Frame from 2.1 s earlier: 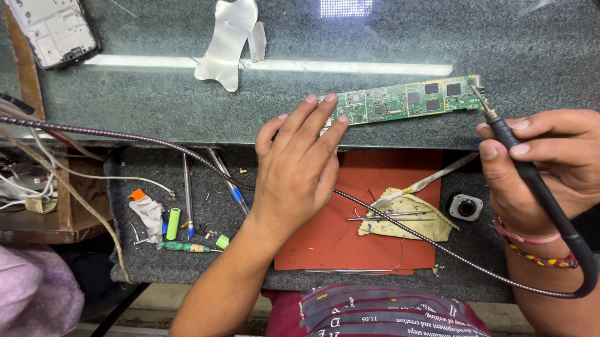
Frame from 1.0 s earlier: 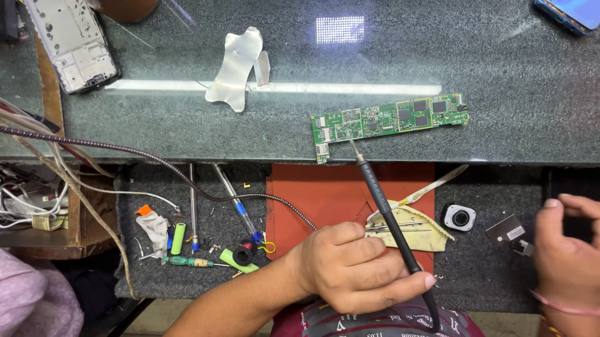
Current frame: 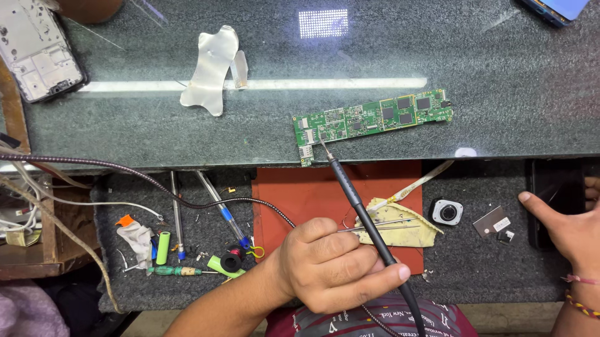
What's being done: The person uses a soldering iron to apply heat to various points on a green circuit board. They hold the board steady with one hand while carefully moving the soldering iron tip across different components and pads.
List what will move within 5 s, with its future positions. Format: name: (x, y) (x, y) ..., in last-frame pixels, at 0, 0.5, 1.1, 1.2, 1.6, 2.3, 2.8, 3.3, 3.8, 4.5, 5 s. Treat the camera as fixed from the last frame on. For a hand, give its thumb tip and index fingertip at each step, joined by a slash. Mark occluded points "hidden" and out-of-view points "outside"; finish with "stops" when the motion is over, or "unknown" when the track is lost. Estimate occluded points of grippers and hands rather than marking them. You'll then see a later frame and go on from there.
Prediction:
long green circuit board: (373, 118) (373, 118) (373, 118) (373, 118) (373, 118) (375, 103) stops
black corded soldering iron: (367, 219) (367, 218) (429, 240) (426, 232) (488, 201) (438, 201) (421, 201) (417, 199) (419, 197) (421, 196) (425, 195)
left hand: (382, 258)/(409, 269) (379, 257)/(409, 266) (411, 308)/(446, 315) (410, 298)/(438, 305) (324, 170)/(311, 124) (359, 191)/(336, 154) stops
right hand: (530, 198)/(582, 196) (535, 188)/(587, 184) (385, 230)/(406, 205) (386, 220)/(402, 197) (484, 183)/(446, 155) (397, 184)/(413, 177) (384, 187)/(399, 179) (380, 184)/(394, 178) (382, 182)/(397, 175) (384, 180)/(398, 173) (387, 178)/(402, 171)

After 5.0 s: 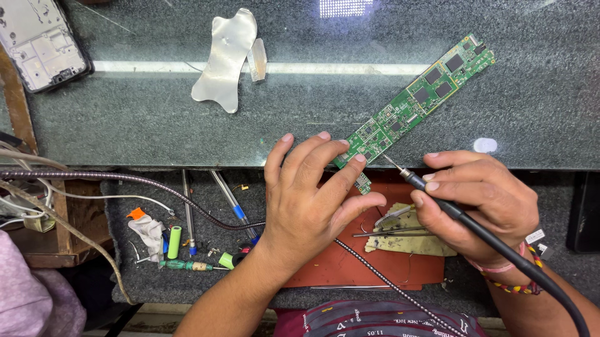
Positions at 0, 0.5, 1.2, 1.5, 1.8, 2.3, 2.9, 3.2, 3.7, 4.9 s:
black corded soldering iron: (459, 216) (472, 214) (455, 224) (454, 224) (452, 224) (450, 224) (451, 222) (452, 222) stops
right hand: (416, 191)/(435, 186) (427, 191)/(450, 188) (413, 197)/(429, 201) (411, 200)/(430, 202) (409, 199)/(427, 203) (407, 200)/(426, 203) (408, 198)/(428, 202) (408, 198)/(426, 200) (411, 197)/(427, 199) (413, 193)/(431, 195)

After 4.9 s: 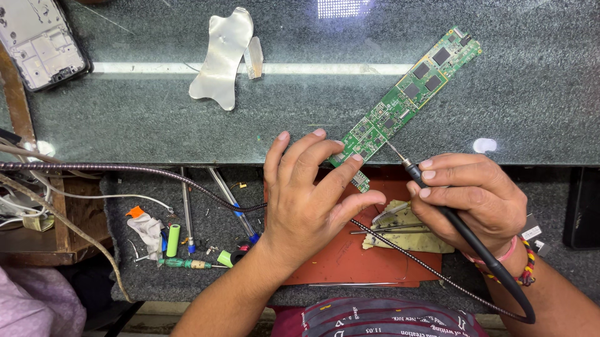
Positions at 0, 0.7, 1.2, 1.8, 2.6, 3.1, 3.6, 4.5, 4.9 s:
long green circuit board: (405, 99) (405, 98) (406, 98) (406, 105) (406, 105) (406, 105) (400, 94) (395, 83) (394, 83)
black corded soldering iron: (448, 213) (448, 211) (459, 215) (464, 222) (471, 227) (485, 219) (477, 221) (464, 222) (465, 222)
left hand: (380, 203)/(357, 162) (381, 203)/(357, 162) (384, 207)/(356, 163) outside outside (387, 241)/(379, 211) (374, 197)/(358, 162) (376, 187)/(356, 156) (375, 188)/(355, 157)
right hand: (409, 189)/(426, 191) (408, 187)/(428, 190) (416, 186)/(439, 191) (415, 186)/(441, 192) (420, 191)/(446, 195) (433, 189)/(454, 187) (427, 207)/(446, 204) (416, 206)/(432, 205) (417, 206)/(436, 206)

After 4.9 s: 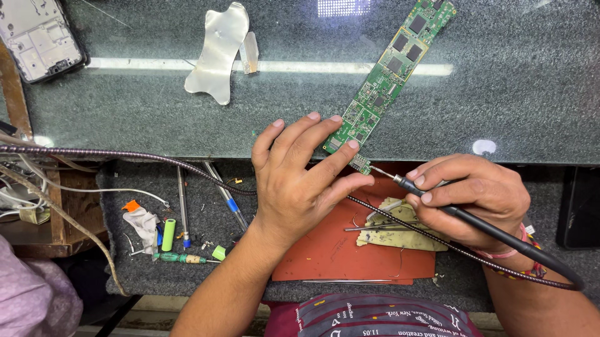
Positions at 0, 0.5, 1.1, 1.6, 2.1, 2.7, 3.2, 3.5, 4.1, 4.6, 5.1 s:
long green circuit board: (389, 79) (389, 79) (388, 78) (388, 78) (388, 78) (389, 77) (387, 78) (387, 78) (388, 78) (391, 85) (406, 106)
black corded soldering iron: (457, 213) (455, 211) (453, 211) (452, 210) (455, 212) (454, 213) (453, 214) (455, 214) (453, 214) (468, 206) (463, 208)
right hand: (411, 199)/(428, 198) (408, 200)/(423, 196) (409, 198)/(424, 196) (407, 197)/(423, 195) (410, 198)/(429, 196) (408, 199)/(427, 198) (407, 199)/(426, 198) (409, 200)/(427, 199) (407, 201)/(425, 199) (422, 193)/(443, 192) (419, 186)/(438, 184)

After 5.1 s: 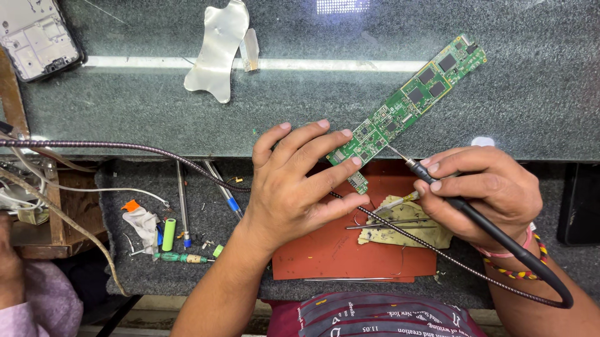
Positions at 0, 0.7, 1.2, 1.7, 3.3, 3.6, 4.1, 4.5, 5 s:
long green circuit board: (405, 104) (412, 121) (413, 121) hidden (411, 122) (409, 123) (407, 124) (405, 123) (406, 117)
black corded soldering iron: (464, 208) (505, 194) (522, 189) (523, 186) (523, 185) (523, 185) (519, 185) (513, 174) (520, 184)
right hand: (418, 185)/(438, 184) (460, 161)/(487, 165) (480, 155)/(509, 160) (483, 155)/(511, 158) (485, 154)/(511, 159) (485, 153)/(508, 158) (482, 158)/(508, 162) (480, 155)/(496, 160) (479, 152)/(499, 158)

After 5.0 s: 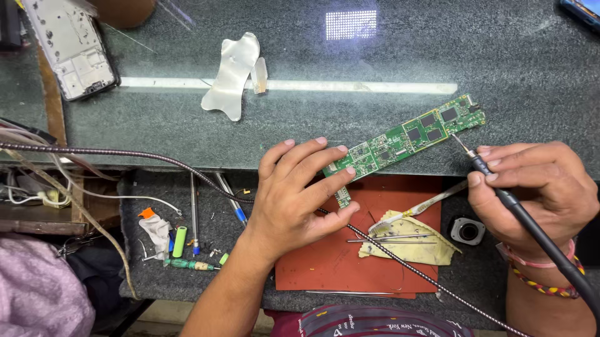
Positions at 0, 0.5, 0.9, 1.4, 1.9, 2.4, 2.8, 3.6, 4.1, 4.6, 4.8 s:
long green circuit board: (402, 140) (402, 141) (397, 145) (391, 148) (394, 147) (402, 156) (405, 151) (408, 147) stops
black corded soldering iron: (515, 206) (510, 201) (508, 192) (505, 183) (518, 202) (526, 211) (530, 224) (525, 221) (531, 219) stops
left hand: (353, 204)/(348, 177) (350, 204)/(347, 174) (347, 209)/(341, 176) (335, 200)/(336, 183) (333, 194)/(340, 180) (347, 194)/(349, 182) (356, 184)/(356, 174) (358, 180)/(360, 170) stops
right hand: (475, 174)/(494, 180) (474, 174)/(499, 180) (475, 174)/(491, 180) (485, 175)/(495, 181) (481, 174)/(504, 178) (488, 181)/(508, 187) (483, 188)/(506, 192) (481, 187)/(501, 190) (486, 185)/(507, 188) stops

